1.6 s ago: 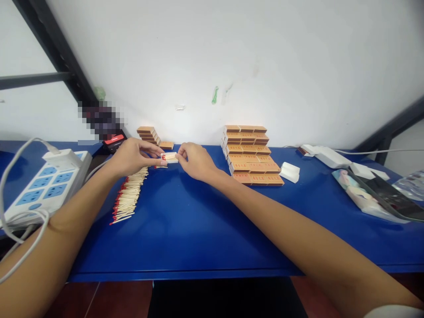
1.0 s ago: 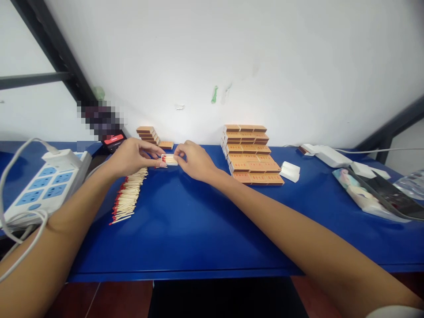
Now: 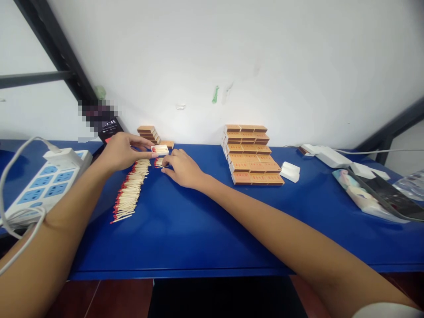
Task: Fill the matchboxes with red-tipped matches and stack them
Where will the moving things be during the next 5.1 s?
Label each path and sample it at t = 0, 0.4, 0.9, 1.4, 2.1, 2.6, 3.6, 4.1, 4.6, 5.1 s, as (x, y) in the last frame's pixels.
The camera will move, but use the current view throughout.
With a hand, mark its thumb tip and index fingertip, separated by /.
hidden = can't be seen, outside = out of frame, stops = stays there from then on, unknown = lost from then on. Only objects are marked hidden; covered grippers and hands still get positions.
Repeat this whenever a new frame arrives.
white matchbox tray: (160, 151) (160, 151) (159, 152) (161, 154) (169, 162) (170, 165) (171, 163) (171, 166) (163, 158) (156, 151)
small bunch of red-tipped matches: (159, 163) (160, 164) (160, 165) (162, 163) (168, 160) hidden hidden hidden hidden hidden
left hand: (161, 155)/(154, 150) (160, 155)/(153, 149) (160, 156)/(154, 150) (161, 158)/(155, 153) (168, 167)/(165, 159) (167, 168)/(166, 160) (167, 168)/(165, 161) (168, 170)/(167, 162) (160, 163)/(157, 155) (157, 156)/(149, 148)
right hand: (163, 169)/(163, 169) (163, 167)/(163, 167) (163, 168)/(165, 170) (165, 170)/(170, 172) (170, 160)/(172, 161) (168, 159)/(171, 161) (167, 160)/(173, 158) (169, 161)/(173, 162) (173, 151)/(174, 155) (166, 167)/(165, 166)

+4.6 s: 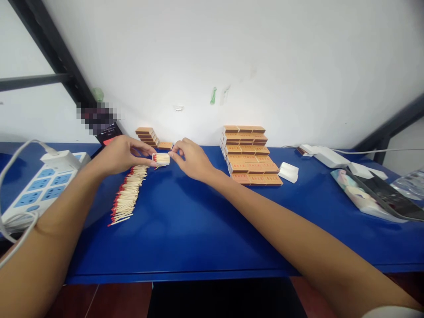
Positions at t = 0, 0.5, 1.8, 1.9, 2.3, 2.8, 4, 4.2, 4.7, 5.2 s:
white matchbox tray: (161, 160) (154, 153) (157, 157) (157, 157) (159, 159) (169, 167) stops
small bunch of red-tipped matches: hidden (159, 165) (167, 169) (166, 169) (171, 166) (169, 162) hidden hidden hidden hidden
left hand: (158, 165)/(155, 157) (155, 158)/(147, 150) (158, 161)/(151, 156) (158, 161)/(151, 156) (157, 163)/(152, 157) (166, 173)/(164, 164) stops
right hand: (171, 153)/(172, 157) (164, 169)/(163, 168) (171, 167)/(175, 170) (170, 169)/(175, 171) (174, 167)/(177, 172) (172, 161)/(174, 164) (173, 164)/(173, 164) (171, 165)/(173, 166) (172, 163)/(173, 166) (166, 168)/(174, 168)

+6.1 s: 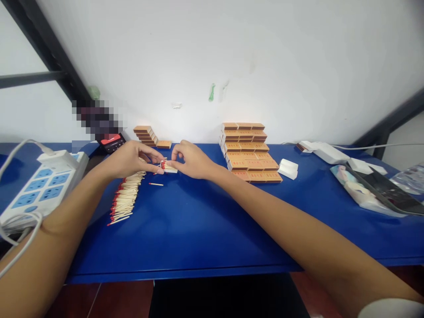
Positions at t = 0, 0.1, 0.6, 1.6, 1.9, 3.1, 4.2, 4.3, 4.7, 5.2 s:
white matchbox tray: (169, 167) (168, 166) (169, 166) (169, 166) (169, 167) (223, 161) (225, 164) (224, 165) (226, 164) hidden
orange matchbox sleeve: (164, 144) (164, 144) (164, 144) (164, 144) (164, 144) hidden (206, 163) (206, 164) (212, 164) (219, 158)
right hand: (168, 162)/(173, 162) (169, 161)/(171, 163) (170, 162)/(174, 164) (171, 161)/(171, 161) (169, 161)/(172, 164) (221, 170)/(221, 160) (221, 176)/(219, 162) (222, 177)/(219, 163) (220, 173)/(218, 159) (217, 172)/(222, 141)

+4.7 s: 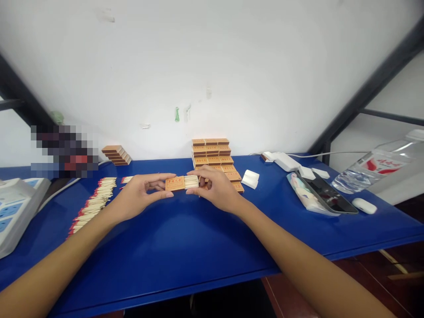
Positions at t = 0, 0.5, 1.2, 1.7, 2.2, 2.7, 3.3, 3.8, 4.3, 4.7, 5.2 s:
orange matchbox sleeve: (176, 184) (178, 180) (216, 163) (202, 160) stops
white matchbox tray: (250, 183) (250, 183) (250, 183) (250, 183) (250, 183) (249, 182) (188, 203) (177, 213) (131, 177) (110, 169) (113, 171)
white matchbox tray: (252, 176) (252, 176) (252, 176) (252, 176) (252, 176) (252, 175) (182, 191) (168, 204) stops
left hand: (175, 193)/(177, 176) (180, 188)/(177, 170) (177, 197)/(178, 188) (176, 195)/(177, 190) (193, 167)/(188, 169) (192, 159)/(186, 163) (132, 178)/(130, 178) (156, 205)/(149, 203) (135, 185)/(133, 177) (113, 175)/(110, 166) (116, 178)/(111, 169)
right hand: (184, 192)/(184, 177) (171, 195)/(185, 162) (217, 169)/(216, 159) (204, 164)/(206, 156) (206, 161)/(208, 158) (251, 171)/(253, 171) (193, 193)/(195, 195) (183, 224)/(188, 217) (137, 182)/(142, 183) (128, 180)/(132, 172) (131, 184)/(138, 182)

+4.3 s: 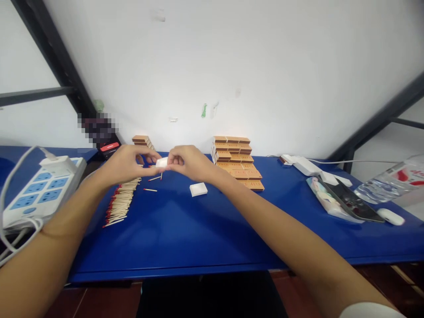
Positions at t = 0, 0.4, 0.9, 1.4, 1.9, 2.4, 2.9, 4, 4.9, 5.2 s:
white matchbox tray: (163, 163) (139, 155) (141, 157) (146, 162) (149, 165) (157, 171) (156, 167) (152, 160) stops
left hand: (166, 170)/(162, 164) (142, 160)/(138, 153) (144, 164)/(138, 155) (148, 170)/(142, 163) (151, 172)/(145, 165) (159, 176)/(156, 171) (159, 173)/(153, 166) (156, 166)/(149, 158) stops
right hand: (167, 168)/(171, 169) (154, 167)/(157, 160) (155, 171)/(160, 170) (161, 171)/(164, 169) (163, 167)/(167, 167) (160, 167)/(162, 166) (163, 160)/(164, 163) (172, 173)/(177, 172) (160, 175)/(161, 178) (155, 179)/(156, 176)

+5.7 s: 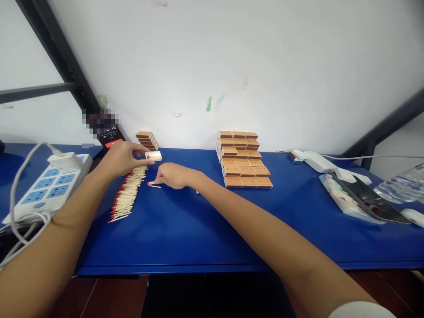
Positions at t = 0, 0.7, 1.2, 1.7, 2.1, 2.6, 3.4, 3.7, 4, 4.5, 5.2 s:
white matchbox tray: (153, 156) (154, 158) (164, 166) (152, 157) (152, 156) (152, 157) (155, 160) (162, 164) (164, 166) (164, 166) (156, 162)
few loose red-tipped matches: (154, 184) (155, 178) (164, 163) hidden hidden hidden hidden hidden hidden hidden hidden
bunch of red-tipped matches: hidden (121, 212) (121, 212) (121, 212) (119, 210) (120, 215) (151, 184) (162, 162) (165, 163) (163, 163) (155, 160)
left hand: (156, 162)/(149, 155) (157, 163)/(151, 156) (164, 171)/(161, 163) (151, 160)/(147, 154) (153, 162)/(148, 154) (153, 163)/(148, 155) (156, 164)/(152, 157) (161, 169)/(159, 161) (165, 171)/(164, 162) (164, 172)/(163, 162) (159, 167)/(157, 158)
right hand: (154, 182)/(163, 186) (159, 180)/(163, 180) (164, 162)/(167, 162) (119, 201)/(127, 198) (118, 214)/(128, 212) (141, 210)/(132, 212) (157, 186)/(162, 188) (167, 161)/(172, 165) (166, 162)/(168, 161) (166, 162)/(169, 163) (157, 166)/(162, 167)

